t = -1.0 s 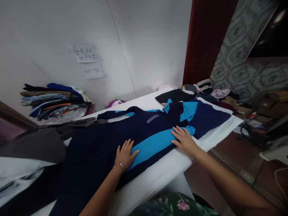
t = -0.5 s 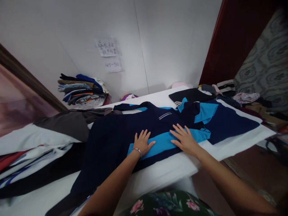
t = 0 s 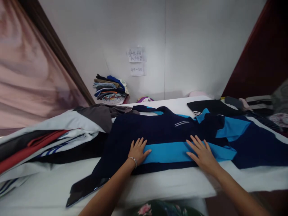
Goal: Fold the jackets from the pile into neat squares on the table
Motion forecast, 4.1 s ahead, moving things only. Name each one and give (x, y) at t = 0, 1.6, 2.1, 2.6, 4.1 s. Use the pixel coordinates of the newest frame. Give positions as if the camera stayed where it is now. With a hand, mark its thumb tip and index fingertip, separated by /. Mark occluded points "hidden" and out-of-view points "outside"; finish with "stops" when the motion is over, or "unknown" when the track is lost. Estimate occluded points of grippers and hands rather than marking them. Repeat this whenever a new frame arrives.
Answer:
navy and turquoise hooded jacket: (162, 138) (159, 132) (160, 130) (160, 139) (158, 136)
right hand: (187, 153)/(185, 142) (229, 116)/(230, 117) (231, 131)/(227, 126) (238, 123)/(237, 121) (226, 138)/(227, 140)

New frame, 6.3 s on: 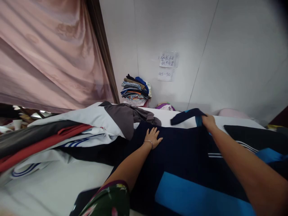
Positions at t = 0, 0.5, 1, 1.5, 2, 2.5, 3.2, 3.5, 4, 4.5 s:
navy and turquoise hooded jacket: (194, 165) (195, 173) (193, 171) (189, 181) (188, 182) (186, 179) (186, 176) (186, 178) (191, 182) (197, 183)
left hand: (162, 138)/(159, 131) (154, 128)/(157, 121) (148, 124)/(149, 123) (137, 153)/(139, 154) (132, 149)/(140, 145) (131, 150)/(142, 141) (143, 138)/(144, 135) (137, 137)/(137, 135) (147, 150)/(146, 146) (145, 155)/(147, 151)
right hand: (200, 114)/(199, 116) (235, 161)/(241, 153) (236, 137)/(241, 138) outside/(285, 197) outside (241, 146)/(238, 147) (250, 150)/(245, 149) (245, 152)/(242, 152) (232, 153)/(230, 146) (223, 160)/(219, 159)

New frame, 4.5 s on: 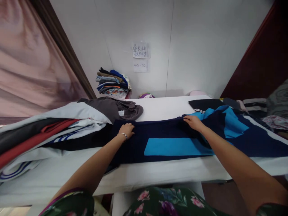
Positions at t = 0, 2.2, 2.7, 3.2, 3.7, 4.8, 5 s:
navy and turquoise hooded jacket: (170, 138) (164, 138) stops
left hand: (133, 133)/(134, 130) (136, 123)/(135, 123) (135, 125)/(135, 123) (144, 138)/(143, 133) (137, 136)/(140, 136) (141, 131)/(142, 129) (143, 130)/(141, 126)
right hand: (184, 120)/(182, 120) (194, 113)/(195, 112) (198, 115)/(198, 115) (184, 128)/(181, 124) (188, 132)/(183, 132) (197, 123)/(197, 120) (197, 123)/(197, 120)

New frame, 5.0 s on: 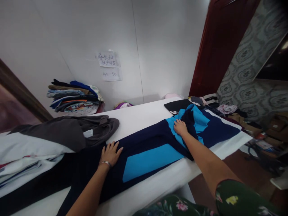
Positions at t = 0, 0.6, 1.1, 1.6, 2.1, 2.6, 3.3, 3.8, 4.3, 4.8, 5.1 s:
left hand: (121, 148)/(119, 143) (119, 148)/(117, 145) (102, 152)/(105, 151) (108, 162)/(106, 158) (112, 155)/(113, 156) (112, 151)/(111, 149) (113, 158)/(111, 161) (108, 155)/(106, 161) (112, 155)/(110, 150) stops
right hand: (174, 125)/(174, 122) (166, 138)/(163, 133) (168, 138)/(166, 134) (168, 135)/(167, 133) (168, 134)/(167, 132) (167, 135)/(166, 133) (149, 141)/(147, 141) (150, 147)/(148, 147) (160, 149)/(156, 147) (195, 132)/(198, 133) (195, 127)/(200, 132)

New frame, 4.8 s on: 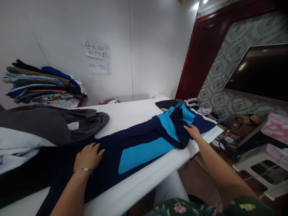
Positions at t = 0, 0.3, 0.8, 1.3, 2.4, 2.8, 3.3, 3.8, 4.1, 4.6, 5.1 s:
navy and turquoise hooded jacket: (142, 143) (141, 143) (142, 144) (138, 147) (140, 147) (140, 147) (139, 145) (140, 149) stops
left hand: (102, 149)/(99, 145) (103, 149)/(100, 145) (103, 149)/(101, 145) (112, 140)/(114, 135) (110, 144)/(109, 146) (108, 146)/(106, 147) (100, 140)/(99, 141) unknown
right hand: (184, 125)/(186, 127) (184, 121)/(188, 125) (213, 107)/(206, 104) (145, 107)/(144, 112) (166, 120)/(161, 120) (167, 119)/(164, 120) (168, 116)/(167, 117) (162, 114)/(161, 115) (160, 114)/(159, 113) (158, 115)/(160, 115) (161, 115)/(163, 116)

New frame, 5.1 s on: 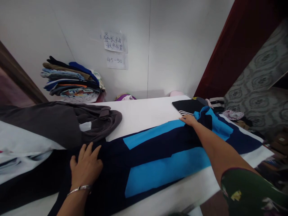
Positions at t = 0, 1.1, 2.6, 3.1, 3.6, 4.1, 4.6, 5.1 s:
navy and turquoise hooded jacket: (151, 157) (156, 153) (152, 154) (152, 146) (153, 147) (154, 155) (143, 165) (146, 156)
left hand: (96, 159)/(100, 146) (99, 159)/(102, 147) (130, 155)/(127, 145) (137, 150)/(134, 141) (138, 150)/(134, 141) (138, 150)/(134, 141) stops
right hand: (179, 118)/(181, 119) (163, 133)/(162, 128) (138, 161)/(137, 146) (197, 126)/(196, 119) (223, 122)/(208, 119) (183, 141)/(175, 130) (175, 162)/(166, 153) (166, 130)/(166, 124)

